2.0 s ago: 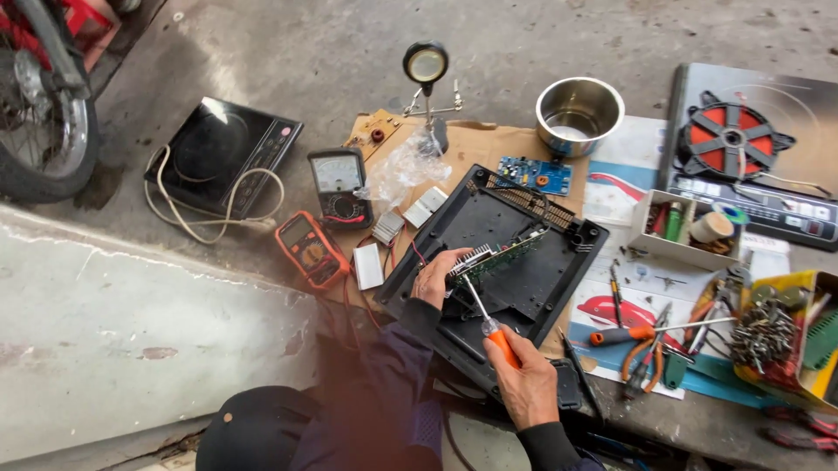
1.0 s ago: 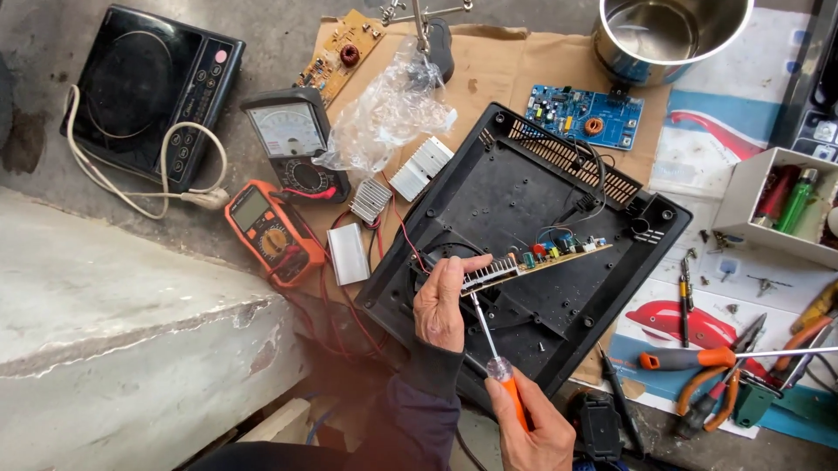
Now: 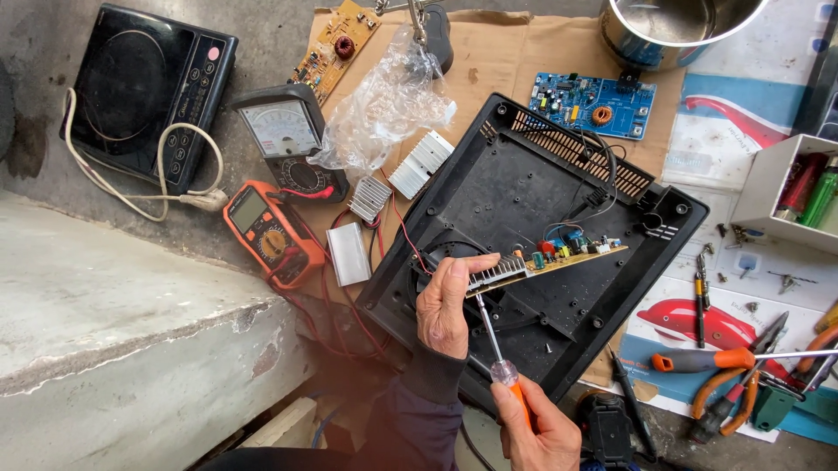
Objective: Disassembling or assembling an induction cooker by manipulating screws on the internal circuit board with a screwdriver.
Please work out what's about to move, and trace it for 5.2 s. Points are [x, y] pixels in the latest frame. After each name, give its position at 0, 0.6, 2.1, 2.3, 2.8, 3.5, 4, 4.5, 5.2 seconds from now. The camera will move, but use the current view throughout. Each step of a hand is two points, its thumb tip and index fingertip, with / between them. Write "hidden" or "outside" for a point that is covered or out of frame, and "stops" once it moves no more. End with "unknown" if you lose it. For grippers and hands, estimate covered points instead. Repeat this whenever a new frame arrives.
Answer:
right hand: [497, 395]/[501, 376] [501, 390]/[498, 381] [498, 394]/[515, 370] [501, 396]/[514, 373] [500, 398]/[517, 373] [502, 402]/[515, 377] [503, 403]/[511, 378] stops

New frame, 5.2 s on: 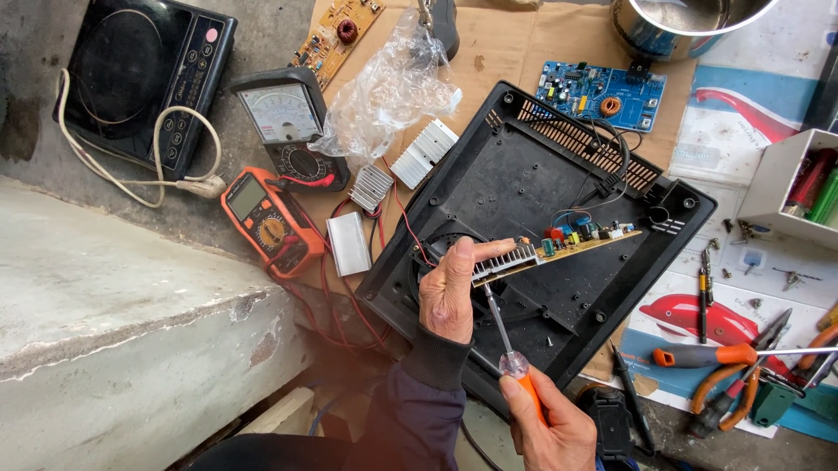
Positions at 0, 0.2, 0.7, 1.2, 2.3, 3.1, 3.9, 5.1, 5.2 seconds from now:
green circuit board with heatsink: [554, 254] [555, 254] [537, 240] [530, 236] [534, 236] [548, 237] stops
screwdriver with orange and clear handle: [513, 365] [514, 365] [521, 357] [540, 346] [541, 328] [537, 337] stops
left hand: [460, 246]/[509, 252] [461, 245]/[511, 251] [442, 225]/[489, 226] [436, 220]/[481, 223] [445, 220]/[489, 224] [474, 237]/[503, 238] stops
right hand: [507, 389]/[509, 367] [508, 389]/[511, 368] [517, 395]/[530, 366] [536, 380]/[551, 355] [545, 362]/[561, 337] [531, 359]/[545, 342] [532, 357]/[538, 343] [534, 353]/[530, 348] [534, 354]/[528, 348]

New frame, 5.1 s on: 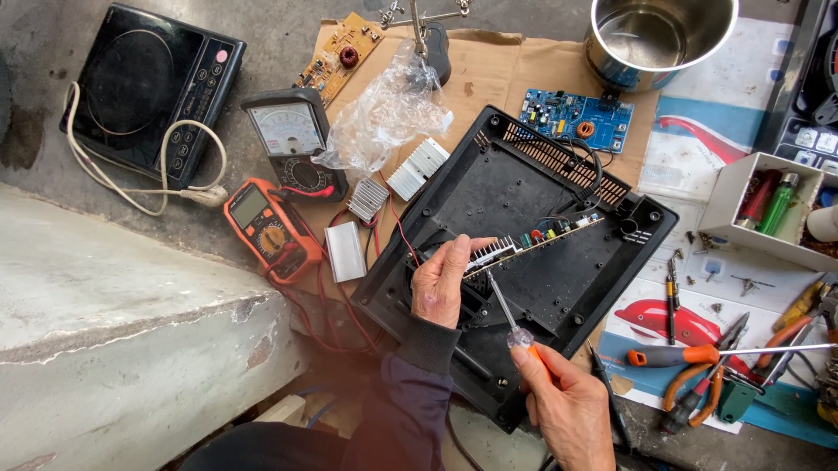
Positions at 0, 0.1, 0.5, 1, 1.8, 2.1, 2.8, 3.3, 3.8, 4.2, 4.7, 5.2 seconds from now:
green circuit board with heatsink: [533, 243] [533, 244] [534, 245] [528, 249] [528, 246] [530, 247] [535, 247] [535, 248] [533, 246] [538, 252] [547, 253] [538, 249]
screwdriver with orange and clear handle: [520, 339] [520, 339] [521, 340] [526, 348] [519, 346] [519, 349] [515, 349] [515, 349] [514, 349] [538, 373] [827, 301] [662, 276]
left hand: [463, 244]/[491, 244] [463, 243]/[490, 243] [464, 244]/[491, 246] [459, 238]/[484, 239] [461, 237]/[486, 238] [444, 237]/[491, 242] [461, 245]/[492, 244] [460, 246]/[494, 244] [457, 246]/[493, 242] [471, 252]/[494, 247] [483, 260]/[501, 251] [474, 238]/[490, 231]
right hand: [519, 356]/[516, 352] [520, 356]/[514, 352] [521, 356]/[515, 355] [527, 366]/[522, 365] [517, 376]/[529, 356] [523, 368]/[515, 368] [508, 373]/[517, 360] [509, 370]/[514, 362] [509, 368]/[507, 361] [533, 397]/[535, 394] [730, 287]/[719, 305] [599, 281]/[598, 272]

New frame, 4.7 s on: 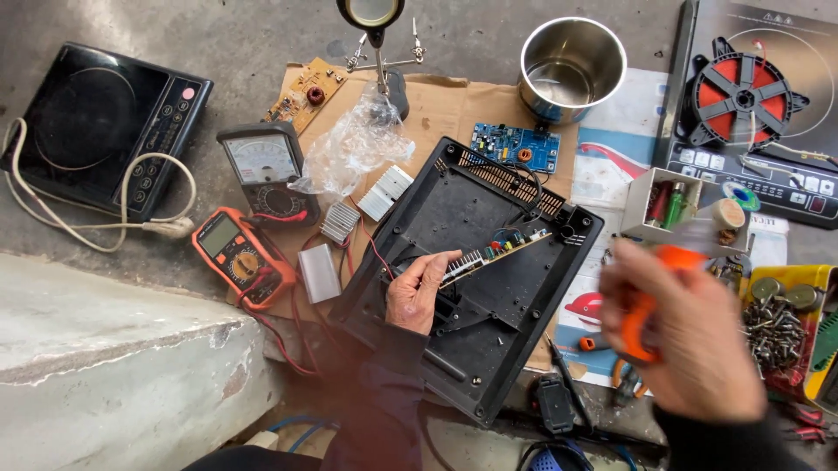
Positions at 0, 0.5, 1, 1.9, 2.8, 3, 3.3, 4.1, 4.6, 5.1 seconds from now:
green circuit board with heatsink: [494, 255] [486, 254] [492, 254] [498, 253] [523, 258] [525, 261] [522, 260] [513, 258] stops
screwdriver with orange and clear handle: [681, 255] [580, 256] [594, 257] [547, 281] [551, 285] [553, 285] [552, 283] [554, 285] stops
left hand: [442, 264]/[456, 257] [432, 248]/[445, 242] [427, 255]/[444, 248] [434, 260]/[460, 247] [514, 292]/[499, 271] [520, 294]/[501, 273] [519, 290]/[499, 271] [495, 278]/[477, 256] [485, 272]/[468, 253] [480, 270]/[469, 252]
right hand: [623, 254]/[620, 271] [536, 262]/[535, 261] [549, 265]/[548, 262] [516, 292]/[513, 287] [518, 289]/[521, 288] [520, 287]/[520, 287] [519, 289]/[520, 289] [521, 288]/[525, 286] [527, 291]/[530, 290] [529, 292]/[531, 290]

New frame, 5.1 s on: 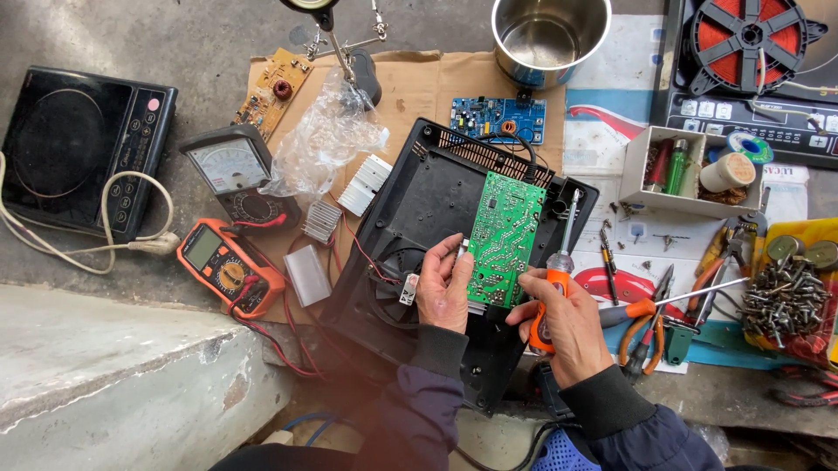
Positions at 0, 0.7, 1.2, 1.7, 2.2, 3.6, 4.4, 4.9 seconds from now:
green circuit board with heatsink: [503, 241] [503, 244] [503, 245] [503, 245] [502, 244] [521, 250] [510, 244] [503, 244]
left hand: [473, 256]/[461, 237] [471, 256]/[463, 238] [470, 257]/[464, 239] [466, 261]/[463, 245] [463, 261]/[464, 244] [494, 274]/[490, 244] [469, 262]/[475, 241] [456, 260]/[464, 242]

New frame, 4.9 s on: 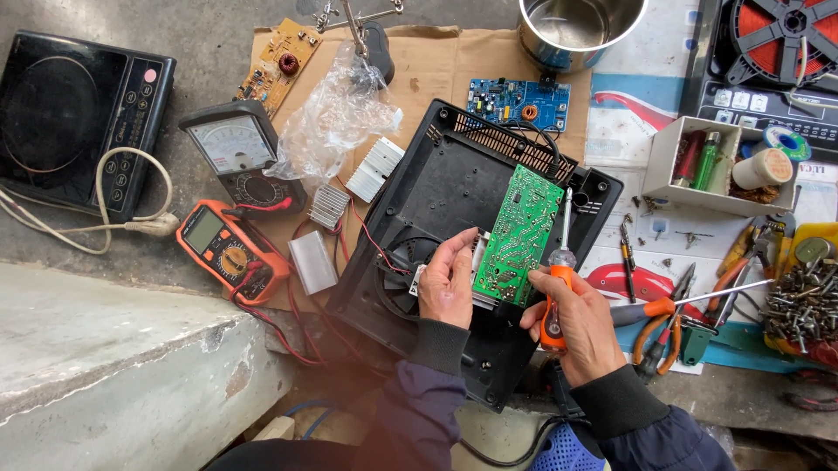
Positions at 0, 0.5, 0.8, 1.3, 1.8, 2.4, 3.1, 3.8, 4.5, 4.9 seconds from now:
green circuit board with heatsink: [517, 237] [527, 240] [534, 244] [536, 246] [524, 241] [518, 239] [516, 240] [516, 240] [518, 235] [517, 233]
screwdriver with orange and clear handle: [562, 264] [563, 265] [562, 265] [561, 264] [556, 266] [561, 265] [560, 265] [560, 266] [558, 266] [580, 271]
left hand: [467, 252]/[476, 233] [489, 257]/[491, 231] [503, 262]/[501, 235] [511, 263]/[504, 235] [508, 262]/[494, 234] [478, 254]/[476, 236] [476, 254]/[475, 236] [483, 257]/[475, 236] [489, 252]/[477, 225] [492, 261]/[481, 222]
right hand: [533, 272]/[537, 270] [536, 275]/[538, 274] [536, 276]/[539, 276] [537, 276]/[540, 276] [530, 277]/[536, 277] [541, 279]/[537, 271] [540, 280]/[536, 273] [540, 281]/[536, 273] [537, 281]/[533, 275] [554, 286]/[543, 272]

